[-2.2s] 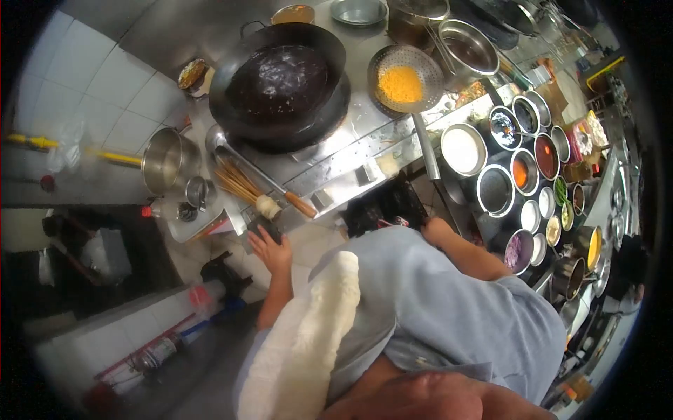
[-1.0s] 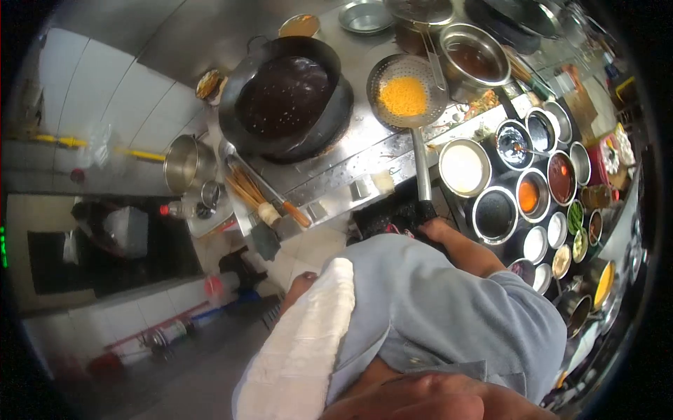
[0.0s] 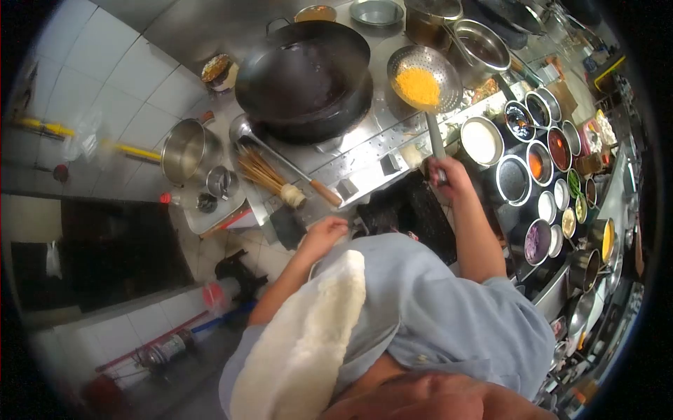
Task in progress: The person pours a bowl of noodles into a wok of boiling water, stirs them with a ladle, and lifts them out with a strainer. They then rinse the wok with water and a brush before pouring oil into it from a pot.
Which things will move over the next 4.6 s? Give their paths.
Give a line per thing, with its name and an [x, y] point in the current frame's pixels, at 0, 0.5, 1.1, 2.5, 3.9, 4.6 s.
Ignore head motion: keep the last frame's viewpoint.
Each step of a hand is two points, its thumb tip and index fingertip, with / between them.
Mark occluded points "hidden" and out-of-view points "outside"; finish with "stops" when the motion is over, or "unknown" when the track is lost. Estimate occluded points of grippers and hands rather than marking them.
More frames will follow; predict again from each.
large perforated steel strainer: [424, 81] [428, 74] [419, 83] [549, 251] [548, 339] [496, 124]
yellow noodles: [417, 86] [423, 79] [414, 87] [562, 265] [508, 364] hidden
small steel bowl: hidden hidden hidden [515, 348] [507, 366] hidden
left hand: [344, 225]/[344, 220] [371, 214]/[371, 208] [377, 212]/[380, 207] [486, 299]/[489, 290] [513, 343]/[518, 334] [424, 246]/[419, 223]
right hand: [434, 156]/[433, 157] [433, 153]/[432, 152] [441, 182]/[436, 173] [507, 361]/[502, 360] [503, 389]/[500, 392] [508, 201]/[516, 176]

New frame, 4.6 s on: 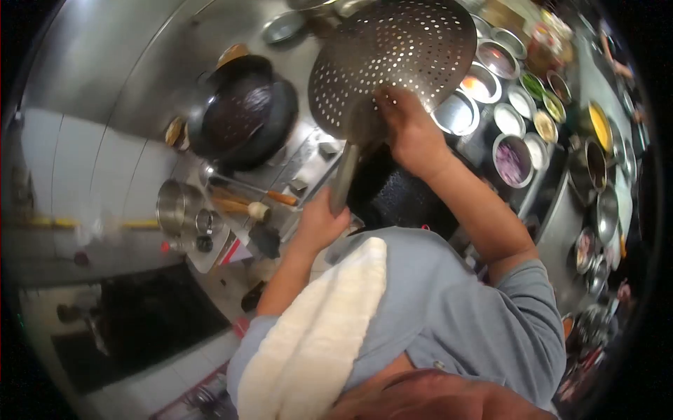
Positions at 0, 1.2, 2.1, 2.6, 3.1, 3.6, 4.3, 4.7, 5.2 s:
large perforated steel strainer: [391, 67] [327, 59] stops
left hand: [347, 206]/[336, 187] [357, 98]/[359, 103] [338, 258]/[336, 262] [323, 255]/[322, 257] [342, 280]/[346, 281] [318, 263]/[321, 263] [316, 185]/[324, 189] [384, 183]/[394, 189] [489, 225]/[490, 222]
right hand: [397, 125]/[386, 96] [410, 143]/[406, 139] [342, 12]/[339, 16] [292, 12]/[287, 13] [146, 86]/[134, 81] [274, 17]/[276, 9] [393, 59]/[392, 60] [505, 251]/[500, 248] [537, 311]/[533, 308]

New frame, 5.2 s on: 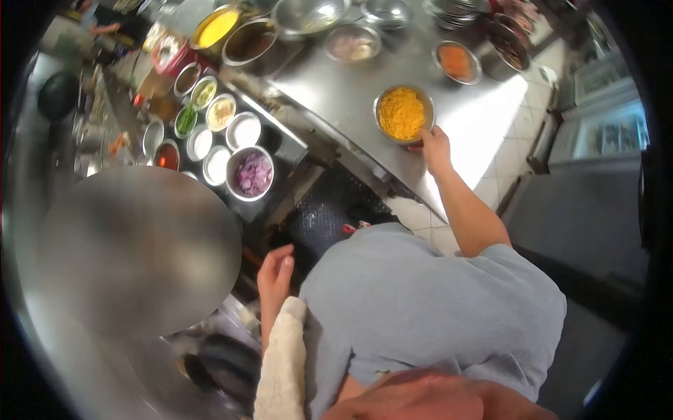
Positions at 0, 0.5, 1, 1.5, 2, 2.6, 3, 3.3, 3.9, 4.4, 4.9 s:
yellow noodles: [402, 113] [235, 210] [245, 270] [236, 317] [259, 345] [267, 347] [266, 360] [270, 366] [276, 386] [254, 395] [239, 400]
small steel bowl: [404, 114] [239, 207] [242, 269] [238, 317] [253, 333] [262, 336] [270, 352] [271, 351] [275, 375] [246, 390] [231, 395]
left hand: [290, 257]/[290, 247] [249, 238]/[247, 229] [250, 290]/[249, 280] [247, 333]/[246, 324] [262, 345]/[267, 343] [271, 347]/[271, 341] [279, 359]/[284, 356] [281, 359]/[286, 355] [286, 382]/[289, 377] [261, 395]/[261, 390] [247, 399]/[246, 395]
right hand: [420, 125]/[417, 127] [271, 195]/[269, 196] [259, 247]/[270, 248] [240, 292]/[247, 290] [264, 335]/[247, 338] [264, 341]/[253, 344] [259, 361]/[249, 358] [255, 373]/[243, 372] [268, 392]/[257, 388] [249, 387]/[244, 394] [233, 391]/[232, 399]

